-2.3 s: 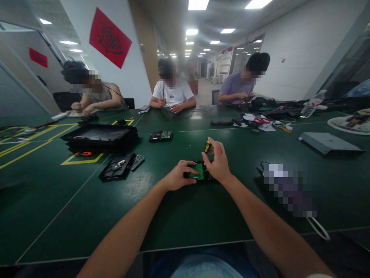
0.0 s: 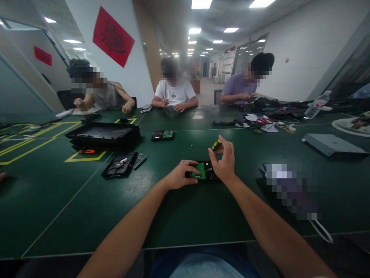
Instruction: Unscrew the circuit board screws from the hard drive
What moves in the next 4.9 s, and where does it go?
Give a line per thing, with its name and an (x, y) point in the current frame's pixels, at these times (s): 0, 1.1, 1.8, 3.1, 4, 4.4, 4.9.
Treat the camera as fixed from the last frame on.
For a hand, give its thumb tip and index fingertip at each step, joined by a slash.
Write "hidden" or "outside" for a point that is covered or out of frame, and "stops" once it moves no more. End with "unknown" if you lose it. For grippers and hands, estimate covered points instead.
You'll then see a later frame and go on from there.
black hard drive with green circuit board: (204, 171) (206, 171) (206, 171) (197, 175) stops
yellow and black screwdriver: (214, 148) (222, 156) (219, 159) hidden (213, 159) (200, 166) (200, 165)
left hand: (196, 182)/(200, 174) (184, 160)/(189, 160) (199, 186)/(198, 163) (188, 148)/(187, 150) (189, 156)/(189, 157) (193, 159)/(194, 160) (191, 160)/(194, 161)
right hand: (212, 150)/(220, 136) (219, 155)/(219, 153) (215, 156)/(214, 159) (214, 157)/(213, 159) (206, 156)/(208, 157) (195, 164)/(195, 164) (196, 164)/(195, 164)

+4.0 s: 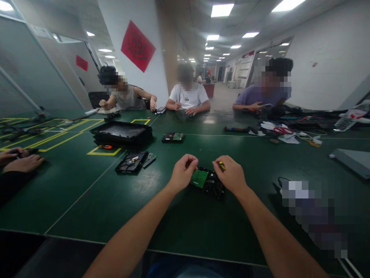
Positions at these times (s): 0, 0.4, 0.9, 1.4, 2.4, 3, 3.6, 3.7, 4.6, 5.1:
black hard drive with green circuit board: (207, 182) (207, 182) (207, 182) (207, 182) (208, 180) (201, 181) (203, 175) (202, 175) (204, 178) (204, 179)
yellow and black screwdriver: (222, 166) (208, 172) (208, 171) (210, 170) (228, 168) (217, 179) (226, 171) (225, 169) (221, 170) (218, 172)
left hand: (197, 160)/(197, 161) (201, 164)/(202, 165) (199, 165)/(202, 166) (199, 168)/(204, 166) (199, 190)/(199, 162) (206, 178)/(194, 167) (200, 190)/(201, 163) (195, 188)/(199, 163) (201, 192)/(202, 163) (200, 183)/(205, 168)
right hand: (215, 162)/(217, 163) (203, 170)/(203, 169) (204, 170)/(202, 169) (207, 168)/(206, 167) (222, 169)/(221, 171) (212, 182)/(212, 184) (219, 174)/(219, 176) (219, 171)/(219, 173) (212, 171)/(212, 173) (211, 171)/(211, 173)

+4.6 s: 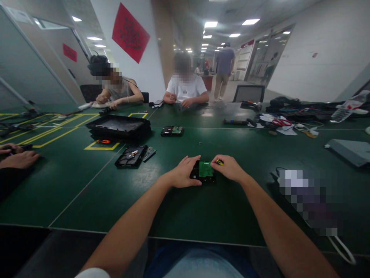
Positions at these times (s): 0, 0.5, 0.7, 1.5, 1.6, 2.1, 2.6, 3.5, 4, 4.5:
black hard drive with green circuit board: (203, 171) (204, 172) (205, 172) (205, 172) (205, 172) (198, 166) (204, 174) (205, 175) (212, 175) (211, 173)
yellow and black screwdriver: (220, 163) (217, 165) (219, 163) (220, 162) (219, 162) (222, 162) (232, 172) (231, 174) (244, 171) (242, 171)
left hand: (201, 184)/(202, 157) (201, 176)/(205, 162) (201, 177)/(205, 164) (204, 180)/(205, 162) (204, 182)/(204, 161) (203, 173)/(194, 155) (195, 160)/(193, 168) (197, 186)/(198, 157) (204, 180)/(199, 165) (202, 177)/(200, 155)
right hand: (212, 164)/(212, 166) (211, 164)/(210, 166) (211, 163)/(211, 165) (213, 161)/(213, 163) (214, 162)/(213, 164) (217, 162)/(217, 163) (218, 162)/(218, 164) (217, 162)/(216, 161) (229, 164)/(230, 165) (228, 162)/(228, 163)

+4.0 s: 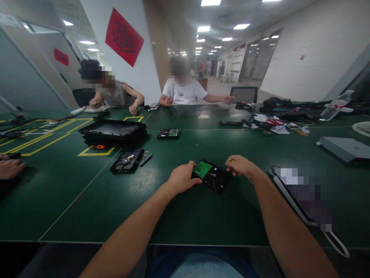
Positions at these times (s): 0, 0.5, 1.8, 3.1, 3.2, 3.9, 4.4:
yellow and black screwdriver: (240, 170) (239, 170) (226, 160) (226, 159) (226, 159) (211, 168) hidden
left hand: (202, 181)/(196, 166) (199, 178)/(197, 156) (201, 188)/(201, 164) stops
right hand: (226, 163)/(227, 165) (225, 162)/(225, 163) (220, 159)/(220, 161) (220, 159)/(220, 161) (220, 159)/(220, 161) (205, 166)/(204, 167) (204, 167)/(203, 169)

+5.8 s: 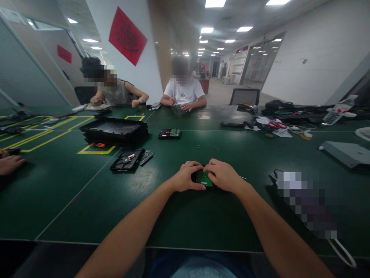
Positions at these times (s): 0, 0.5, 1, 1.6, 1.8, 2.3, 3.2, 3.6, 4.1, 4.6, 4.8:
yellow and black screwdriver: (227, 172) (227, 172) (227, 172) (224, 151) (223, 151) (222, 152) (223, 151) (217, 155) stops
right hand: (209, 171)/(204, 172) (210, 170)/(206, 171) (210, 168)/(206, 169) (218, 154)/(221, 143) (217, 154)/(219, 145) (218, 155)/(221, 139) (218, 154)/(226, 137) (212, 158)/(218, 142) (211, 159)/(215, 143) stops

